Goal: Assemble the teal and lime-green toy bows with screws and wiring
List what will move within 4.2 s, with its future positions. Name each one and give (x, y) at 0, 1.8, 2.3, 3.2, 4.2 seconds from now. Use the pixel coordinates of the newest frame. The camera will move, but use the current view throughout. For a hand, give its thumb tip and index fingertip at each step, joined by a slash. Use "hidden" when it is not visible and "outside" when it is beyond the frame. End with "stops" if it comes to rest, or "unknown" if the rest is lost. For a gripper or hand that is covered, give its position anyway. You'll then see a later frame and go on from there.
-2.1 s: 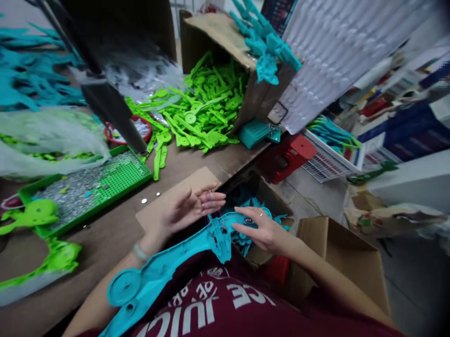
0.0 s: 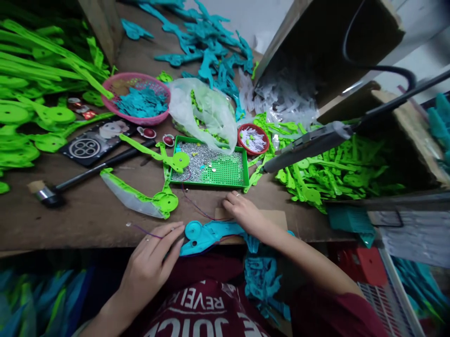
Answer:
teal toy bow body: (229, 231) (229, 231) (229, 231) (229, 231) (218, 221)
thin red wire: (197, 208) hidden hidden (209, 218) (213, 225)
right hand: (226, 208)/(225, 210) (418, 250)/(398, 243) (402, 222)/(404, 226) (224, 218)/(222, 213) (233, 219)/(229, 212)

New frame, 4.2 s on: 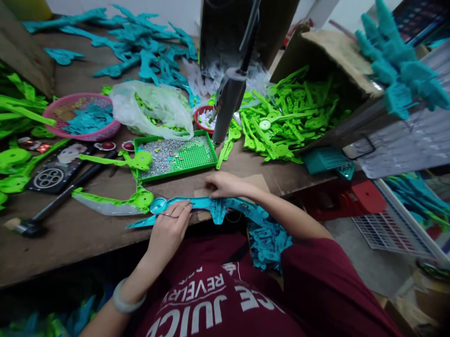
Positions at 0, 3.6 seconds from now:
teal toy bow body: (207, 205) (211, 193)
lime-green bow arm: (121, 201) (75, 208)
translucent plastic blade: (105, 207) (73, 207)
left hand: (190, 215)/(195, 206) (40, 209)/(53, 214)
right hand: (211, 195)/(207, 191) (119, 198)/(137, 195)

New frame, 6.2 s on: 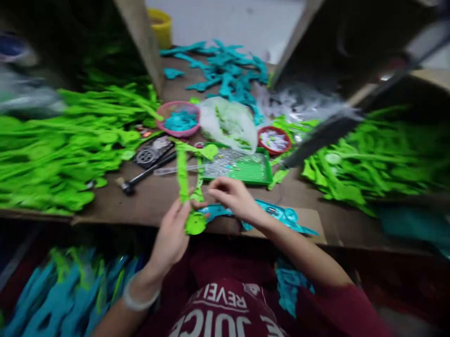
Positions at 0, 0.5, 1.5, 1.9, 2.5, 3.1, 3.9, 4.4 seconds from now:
lime-green bow arm: (185, 189) (221, 194) (217, 192) (213, 173) (234, 175) (216, 181) (206, 208) (215, 228)
thin red wire: hidden (239, 244) (242, 231) (227, 201) (239, 208) (230, 204) (217, 225) (244, 261)
left hand: (193, 202)/(196, 194) (214, 200)/(222, 199) (218, 202)/(223, 209) (213, 192)/(214, 186) (228, 199)/(231, 186) (214, 194)/(219, 186) (198, 221)/(200, 204) (226, 225)/(226, 202)
right hand: (198, 190)/(202, 195) (225, 203)/(229, 206) (241, 206)/(241, 207) (243, 227)/(234, 224) (251, 197)/(233, 198) (234, 205)/(226, 201) (223, 228)/(218, 230) (228, 207)/(230, 209)

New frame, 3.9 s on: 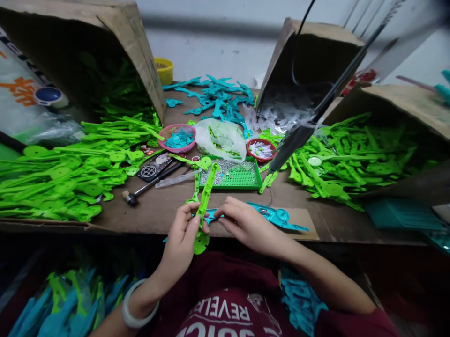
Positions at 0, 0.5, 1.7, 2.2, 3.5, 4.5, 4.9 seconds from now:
teal toy bow body: (257, 213) (257, 213) (257, 213) (257, 213) (257, 213) (257, 213) (231, 205)
lime-green bow arm: (204, 206) (212, 222) (231, 204) (229, 202) (224, 213) (192, 219) (172, 210)
thin red wire: (213, 219) (237, 249) (245, 254) (246, 249) (242, 260) (219, 247) (216, 231)
left hand: (197, 216)/(199, 204) (220, 218)/(222, 203) (229, 211)/(234, 195) (227, 211)/(231, 196) (223, 213)/(231, 206) (193, 196)/(199, 204) (160, 195)/(170, 198)
right hand: (218, 220)/(214, 223) (221, 202)/(223, 205) (232, 203)/(237, 205) (231, 198)/(233, 202) (228, 208)/(227, 208) (223, 207)/(226, 212) (213, 217)/(208, 204)

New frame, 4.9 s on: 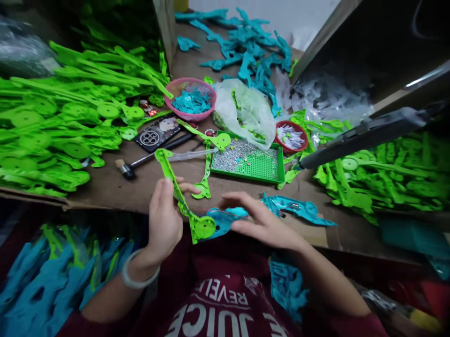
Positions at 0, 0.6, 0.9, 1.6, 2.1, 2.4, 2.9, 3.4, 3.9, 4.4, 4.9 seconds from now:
teal toy bow body: (257, 208) (252, 208) (252, 208) (261, 202) (264, 206) (262, 207) (262, 207) (265, 208) (268, 212) stops
lime-green bow arm: (181, 201) (191, 212) (178, 212) (189, 203) (196, 204) (195, 205) (196, 204) (195, 204) (198, 201) (198, 201) (198, 196)
lime-green bow arm: (205, 180) (202, 180) (201, 182) (199, 157) stops
thin red wire: (228, 229) (224, 205) (224, 205) (227, 207) (227, 210) (209, 215) (216, 217) (217, 216) (220, 214) (225, 216) (227, 208)
left hand: (168, 180)/(180, 185) (182, 196)/(180, 200) (170, 195)/(167, 197) (180, 188)/(176, 192) (187, 203)/(179, 188) (194, 216)/(204, 208) (197, 218)/(206, 213) (208, 214)/(203, 218) (213, 216)/(217, 216) (213, 220)/(218, 218) (209, 214)/(217, 212)
right hand: (234, 221)/(227, 200) (199, 185)/(203, 188) (197, 186)/(197, 184) (232, 209)/(227, 207) (230, 220)/(224, 219) (223, 231)/(220, 232) (226, 218)/(224, 220) (228, 218)/(229, 224) (225, 219)/(225, 222) (233, 215)/(233, 220) (232, 211)/(233, 213)

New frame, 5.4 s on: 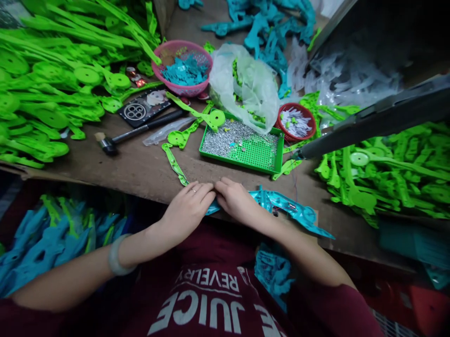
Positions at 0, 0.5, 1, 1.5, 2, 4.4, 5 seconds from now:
teal toy bow body: (259, 199) (247, 202) (243, 199) (239, 198) (243, 200) (255, 200) (255, 200)
translucent plastic blade: (166, 132) (166, 132) (166, 132) (166, 132) (166, 132) (195, 195) (178, 188)
thin red wire: (217, 193) (222, 194) (223, 195) (226, 195) (234, 194) hidden hidden
left hand: (209, 200)/(212, 196) (212, 203)/(220, 197) (211, 204)/(219, 197) (211, 205)/(218, 200) (219, 208)/(225, 199) (193, 200)/(199, 203) (183, 183)/(182, 188)
right hand: (217, 194)/(215, 196) (229, 194)/(225, 199) (230, 197)/(224, 200) (241, 198)/(233, 197) (249, 198)/(240, 197) unknown

